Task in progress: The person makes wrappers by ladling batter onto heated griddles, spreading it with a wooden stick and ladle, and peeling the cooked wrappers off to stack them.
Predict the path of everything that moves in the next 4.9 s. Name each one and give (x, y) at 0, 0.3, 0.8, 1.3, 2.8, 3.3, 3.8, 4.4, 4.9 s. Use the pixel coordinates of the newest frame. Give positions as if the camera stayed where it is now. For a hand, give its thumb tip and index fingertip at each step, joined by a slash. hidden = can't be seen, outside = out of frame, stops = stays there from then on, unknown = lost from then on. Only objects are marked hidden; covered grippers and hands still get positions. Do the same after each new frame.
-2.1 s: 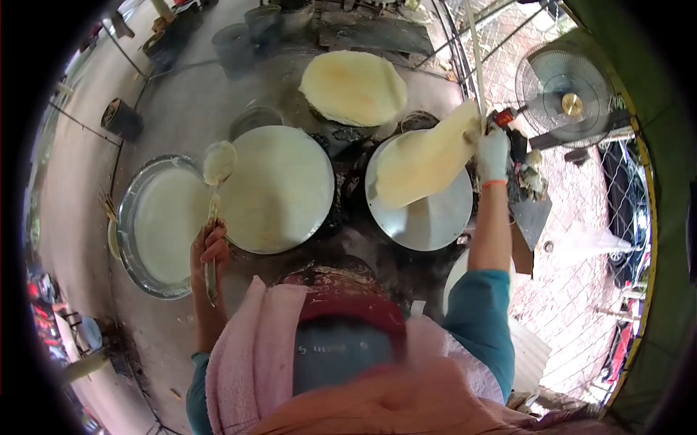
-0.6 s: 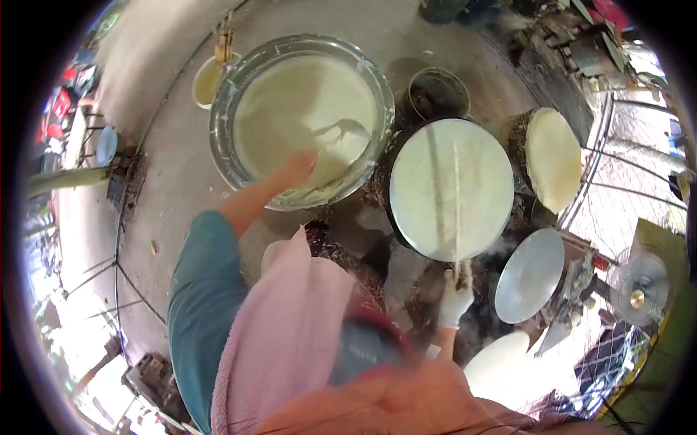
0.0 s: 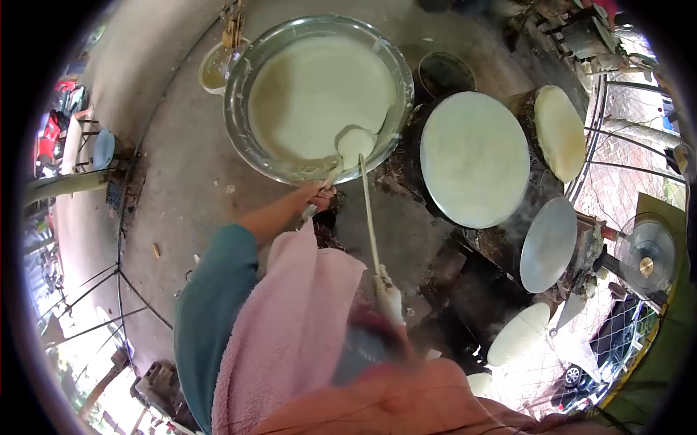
metal ladle: (335, 172) (325, 203) (304, 75) (535, 244) (565, 208) (543, 203) (548, 230) (548, 232) (547, 220)
flat wooden stick: (370, 223) (367, 241) (468, 255) (513, 290) (562, 289) (567, 274) (566, 266) (567, 256) (559, 262)
left hand: (330, 181)/(333, 193) (316, 205)/(329, 218) (310, 93)/(319, 114) (529, 239)/(523, 254) (548, 225)/(551, 220) (528, 228)/(528, 222) (539, 247)/(534, 251) (540, 251)/(532, 253) (541, 234)/(535, 227)
right hand: (378, 277)/(381, 269) (378, 308)/(381, 293) (430, 303)/(441, 292) (468, 320)/(478, 316) (553, 301)/(551, 296) (556, 295)/(551, 292) (560, 292)/(556, 289) (562, 282)/(560, 275) (560, 290)/(557, 284)

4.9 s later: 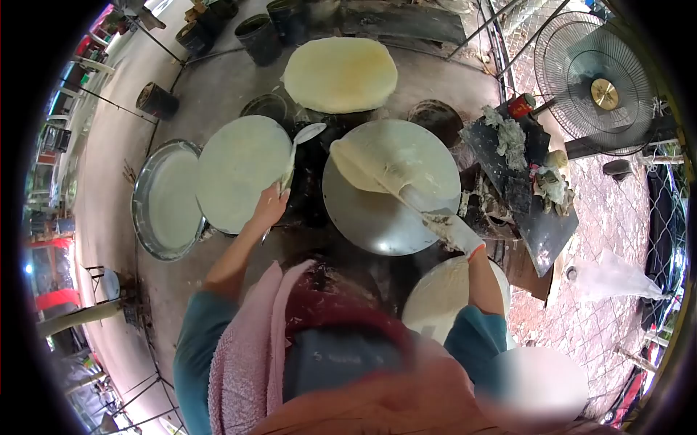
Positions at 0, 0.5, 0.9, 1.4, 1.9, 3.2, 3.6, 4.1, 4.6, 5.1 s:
metal ladle: (289, 171) (305, 198) (301, 218) (238, 182) (254, 211) (301, 233) (391, 189) (368, 199) (345, 168) (360, 336)
flat wooden stick: (397, 194) (386, 207) (370, 227) (356, 220) (390, 225) (432, 255) (412, 262) (394, 259) (380, 220) (378, 344)
left hand: (287, 189)/(280, 189) (287, 216)/(282, 214) (285, 232)/(282, 230) (232, 216)/(233, 208) (253, 242)/(254, 245) (296, 267)/(298, 264) (385, 205)/(377, 212) (366, 211)/(361, 215) (327, 179)/(329, 193) (333, 330)/(327, 333)
right hand: (432, 227)/(428, 222) (422, 242)/(417, 237) (357, 256)/(356, 256) (332, 235)/(331, 235) (375, 258)/(374, 262) (398, 287)/(404, 279) (401, 295)/(397, 290) (374, 283)/(375, 277) (362, 264)/(367, 258) (334, 360)/(345, 358)

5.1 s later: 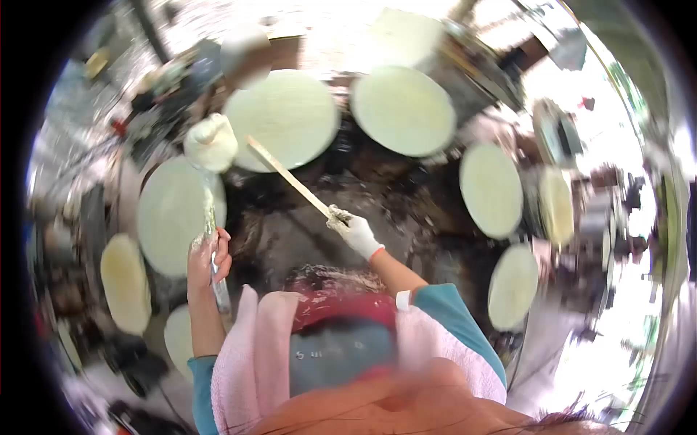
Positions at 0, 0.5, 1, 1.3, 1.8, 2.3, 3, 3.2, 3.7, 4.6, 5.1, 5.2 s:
metal ladle: (209, 207) (496, 194) (529, 200) (543, 192) (549, 159) (558, 161) (563, 289) (538, 302) (542, 260) (538, 254) (522, 254) (526, 260)
flat wooden stick: (296, 185) (532, 240) (545, 239) (583, 249) (633, 223) (578, 244) (550, 315) (537, 321) (527, 318) (529, 302) (529, 308) (536, 303)
round cooked wrapper: (513, 287) (513, 287) (525, 287) (563, 295) (588, 221) (553, 206) stops
left hand: (210, 234)/(222, 239) (480, 196)/(493, 208) (523, 196)/(527, 207) (536, 187)/(539, 197) (545, 157)/(545, 167) (556, 163)/(554, 171) (560, 294)/(554, 296) (533, 308)/(530, 302) (535, 269)/(536, 262) (531, 265)/(528, 264) (508, 276)/(511, 271) (515, 281)/(514, 278)
right hand: (330, 226)/(331, 215) (505, 268)/(525, 272) (531, 274)/(539, 270) (586, 281)/(588, 274) (623, 226)/(625, 225) (567, 235)/(568, 238) (532, 329)/(532, 329) (519, 337)/(521, 339) (513, 332)/(512, 329) (521, 322)/(519, 317) (525, 327)/(525, 322) (529, 325)/(528, 321)

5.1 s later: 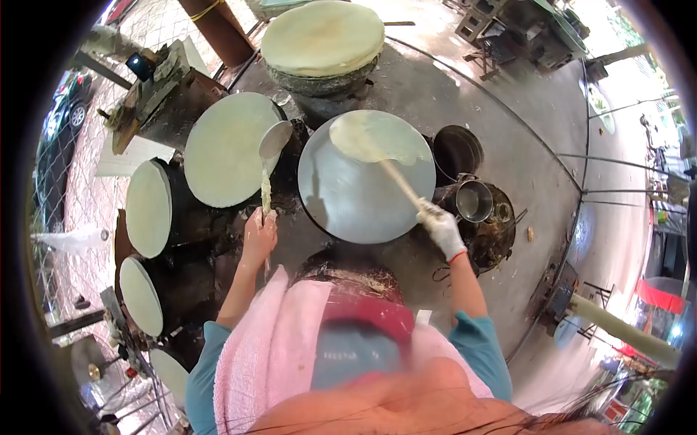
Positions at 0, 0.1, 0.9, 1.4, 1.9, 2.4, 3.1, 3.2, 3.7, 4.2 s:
metal ladle: (266, 187) (266, 192) (265, 215) (293, 192) (303, 251) (225, 250) (269, 267) (273, 268) (282, 274) (296, 263)
flat wooden stick: (401, 183) (410, 161) (386, 156) (370, 177) (388, 217) (348, 223) (358, 230) (400, 221) (408, 164) (437, 203)
left hand: (275, 228)/(274, 218) (280, 228)/(277, 225) (276, 235)/(275, 245) (287, 215)/(279, 214) (292, 275)/(284, 271) (230, 278)/(232, 277) (281, 293)/(282, 294) (286, 297)/(286, 297) (296, 297)/(297, 298) (308, 287)/(309, 289)
right hand: (420, 210)/(419, 201) (429, 199)/(427, 191) (418, 177)/(413, 172) (411, 197)/(405, 190) (384, 257)/(381, 259) (340, 238)/(335, 244) (381, 266)/(387, 267) (406, 250)/(411, 250) (435, 209)/(443, 193) (430, 246)/(431, 238)

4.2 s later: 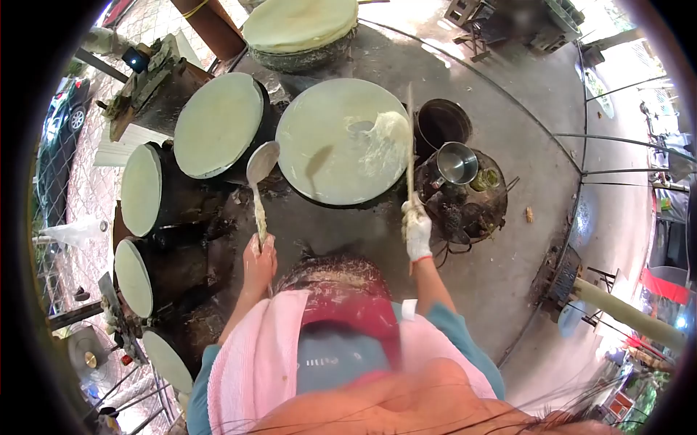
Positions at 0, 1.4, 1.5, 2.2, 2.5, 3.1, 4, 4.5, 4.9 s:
metal ladle: (259, 212) (323, 165) (289, 166) (145, 250) (118, 268) (117, 257) (145, 294) (266, 433) (324, 421)
flat wooden stick: (411, 158) (329, 180) (346, 176) (257, 192) (173, 192) (175, 29) (155, 213) (176, 294) (267, 382)
round cooked wrapper: (218, 125) (218, 125) (218, 125) (212, 127) (225, 123) (228, 51) (303, 20) hidden hidden
left hand: (271, 238)/(273, 240) (335, 166)/(334, 169) (285, 168)/(291, 168) (147, 261)/(153, 257) (120, 278)/(123, 273) (118, 268)/(120, 262) (150, 309)/(150, 298) (273, 433)/(269, 428) (332, 420)/(334, 418)
right hand: (406, 203)/(408, 195) (344, 224)/(342, 226) (363, 223)/(359, 221) (295, 233)/(299, 215) (194, 177)/(183, 169) (172, 44)/(176, 35) (315, 27)/(331, 28) (216, 306)/(207, 292) (278, 372)/(271, 367)

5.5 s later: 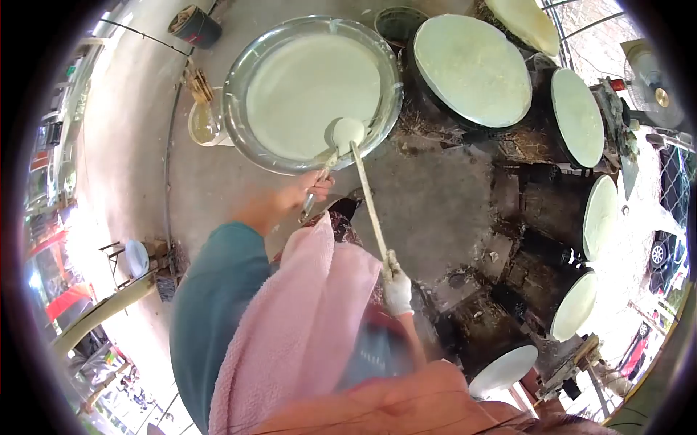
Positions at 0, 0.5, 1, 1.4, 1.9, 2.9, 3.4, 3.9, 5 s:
metal ladle: (329, 165) (253, 155) (500, 185) (525, 355) (503, 408) (554, 372) (555, 353) stops
flat wooden stick: (370, 207) (442, 241) (500, 290) (449, 377) (477, 409) (485, 399) (497, 390) (506, 384) (505, 384)
left hand: (328, 172)/(331, 182) (238, 167)/(262, 179) (480, 193)/(465, 211) (525, 351)/(514, 353) (501, 407)/(497, 406) (553, 365)/(553, 364) (551, 347)/(553, 349) stops
right hand: (385, 264)/(393, 252) (400, 315)/(416, 301) (449, 322)/(462, 320) (413, 375)/(416, 376) (461, 400)/(457, 402) (484, 390)/(480, 390) (488, 389)/(487, 385) (488, 391)/(487, 388) (485, 399)/(484, 394)

